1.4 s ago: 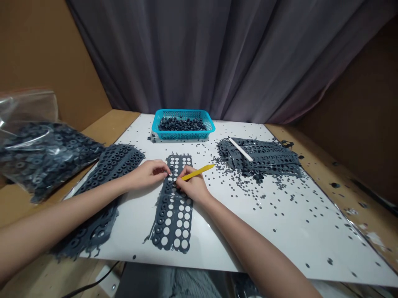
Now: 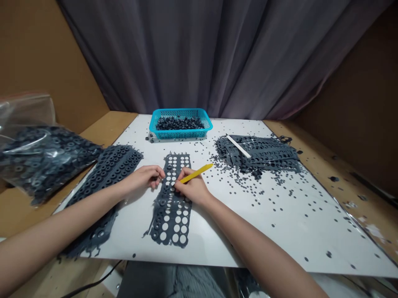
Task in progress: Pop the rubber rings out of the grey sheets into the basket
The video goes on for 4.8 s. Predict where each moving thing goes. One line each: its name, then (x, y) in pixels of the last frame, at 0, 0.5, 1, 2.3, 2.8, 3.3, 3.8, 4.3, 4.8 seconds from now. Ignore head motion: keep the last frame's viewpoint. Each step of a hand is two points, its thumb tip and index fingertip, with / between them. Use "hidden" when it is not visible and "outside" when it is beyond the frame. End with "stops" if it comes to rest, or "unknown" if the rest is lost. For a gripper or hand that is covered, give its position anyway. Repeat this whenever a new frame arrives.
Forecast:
yellow craft knife: (195, 174) (191, 176) (190, 175) (192, 174) (190, 170) (183, 158) (197, 159) (190, 172) (189, 175)
left hand: (161, 174)/(164, 177) (165, 190)/(169, 189) (165, 187)/(167, 192) (169, 180)/(168, 181) (165, 184)/(166, 182) (163, 199)/(165, 198) (164, 186)/(167, 184) (164, 185)/(170, 186) (168, 182)/(168, 187)
right hand: (178, 183)/(181, 181) (176, 185)/(179, 184) (175, 185)/(179, 185) (176, 185)/(178, 184) (185, 157)/(183, 159) (186, 153)/(182, 150) (185, 159)/(176, 164) (178, 177)/(176, 182) (177, 179)/(177, 183)

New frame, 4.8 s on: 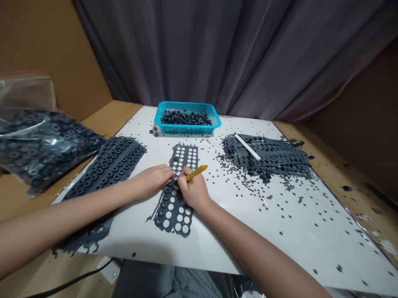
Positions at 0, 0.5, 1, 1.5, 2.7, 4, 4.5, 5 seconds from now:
yellow craft knife: (194, 174) (201, 175) (195, 179) (194, 180) (193, 183) (199, 179) (188, 201) (201, 187)
handful of rubber rings: hidden hidden hidden hidden hidden (150, 178) (150, 188) (170, 182)
left hand: (171, 180)/(171, 185) (163, 177)/(167, 179) (170, 189)/(173, 187) (169, 186)/(169, 191) (169, 195)/(172, 196) (161, 179)/(162, 177) (151, 182)/(157, 180) (165, 170)/(177, 171)
right hand: (181, 177)/(181, 181) (185, 178)/(182, 184) (181, 182)/(180, 188) (181, 182)/(182, 188) (179, 187)/(180, 193) (182, 180)/(176, 185) (178, 198)/(182, 193) (185, 170)/(195, 176)

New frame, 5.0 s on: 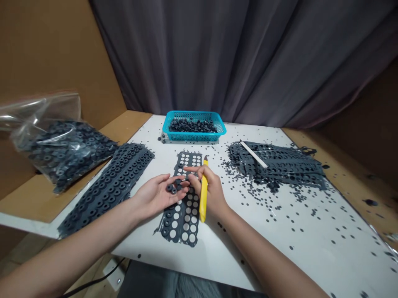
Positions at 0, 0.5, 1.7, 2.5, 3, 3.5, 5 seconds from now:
yellow craft knife: (204, 192) (210, 185) (203, 206) (204, 204) (207, 204) (200, 208) (201, 208)
handful of rubber rings: hidden hidden hidden hidden hidden (162, 205) (153, 204)
right hand: (190, 175)/(199, 181) (202, 166)/(206, 174) (187, 202)/(184, 215) (187, 201)/(185, 215) (187, 203)/(181, 213) (185, 207)/(184, 221) (186, 207)/(185, 221)

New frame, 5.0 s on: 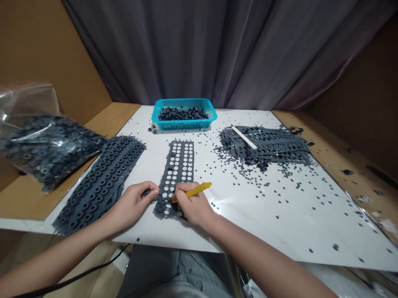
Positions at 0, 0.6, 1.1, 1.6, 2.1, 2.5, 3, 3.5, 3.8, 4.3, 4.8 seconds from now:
yellow craft knife: (195, 191) (195, 191) (195, 191) (194, 191) (196, 194) (193, 198) (194, 194) (192, 199) (191, 199) (195, 197) (187, 248)
handful of rubber rings: (147, 192) (148, 194) (147, 194) (145, 191) hidden hidden hidden hidden hidden (137, 195) (150, 187)
left hand: (160, 191)/(159, 197) (162, 195)/(164, 197) (158, 196)/(158, 200) (157, 194)/(158, 196) (161, 207)/(162, 206) (162, 210)/(164, 212) (150, 188)/(151, 191) (159, 219)/(166, 217) (158, 215)/(163, 221) (146, 195)/(148, 195) (149, 180)/(154, 180)
right hand: (180, 192)/(179, 204) (178, 192)/(176, 204) (179, 193)/(179, 204) (178, 192)/(177, 204) (177, 196)/(175, 208) (177, 199)/(179, 212) (178, 198)/(176, 210) (174, 205)/(175, 218) (174, 203)/(177, 217) (174, 201)/(172, 211) (173, 220)/(173, 226)

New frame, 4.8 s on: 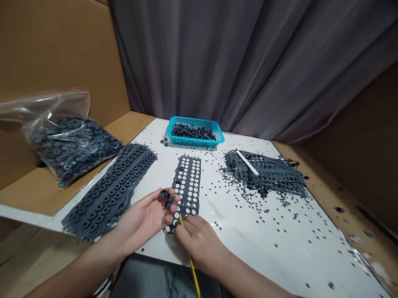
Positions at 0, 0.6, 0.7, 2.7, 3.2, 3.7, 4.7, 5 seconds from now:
yellow craft knife: (192, 265) (222, 181) (235, 167) (239, 190) (193, 135) (173, 185) (192, 143) (196, 136)
grey rubber sheet with empty holes: (185, 191) (197, 169) (203, 164) (266, 172) stops
grey rubber sheet full of rings: (114, 188) (114, 188) (114, 188) (114, 188) (108, 192) (97, 197) (112, 187) (110, 184)
white craft knife: (247, 162) (247, 162) (247, 162) (258, 205) (176, 144) (165, 109) (165, 109) (154, 120)
handful of rubber rings: (166, 198) (164, 186) (166, 185) hidden hidden hidden hidden hidden
left hand: (165, 191)/(171, 192) (161, 182)/(170, 172) (162, 182)/(169, 172) (169, 127)/(169, 125) (121, 162)/(117, 163) (121, 151)/(124, 158) (130, 165)/(129, 165) (129, 165)/(139, 153)
right hand: (179, 234)/(180, 240) (215, 173)/(222, 165) (226, 159)/(236, 151) (223, 175)/(230, 178) (191, 129)/(193, 131) (157, 178)/(169, 177) unknown

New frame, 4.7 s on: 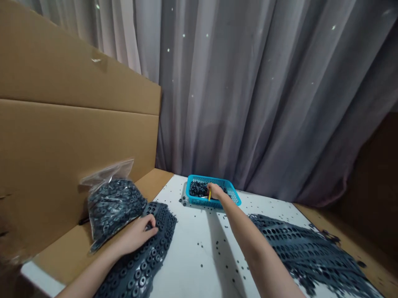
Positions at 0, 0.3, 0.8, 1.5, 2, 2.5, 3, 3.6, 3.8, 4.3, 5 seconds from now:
yellow craft knife: (211, 205) (213, 197) (202, 221) (260, 282) (243, 267) outside outside outside outside outside outside
grey rubber sheet full of rings: (142, 255) (142, 250) (143, 243) (203, 290) (206, 255) stops
white craft knife: (203, 197) (195, 201) (184, 207) hidden hidden hidden hidden hidden hidden hidden hidden
left hand: (157, 228)/(155, 228) (158, 229)/(165, 214) (141, 236)/(139, 206) (197, 252)/(183, 205) (201, 232)/(205, 213) outside outside outside outside outside (223, 294)/(226, 294)

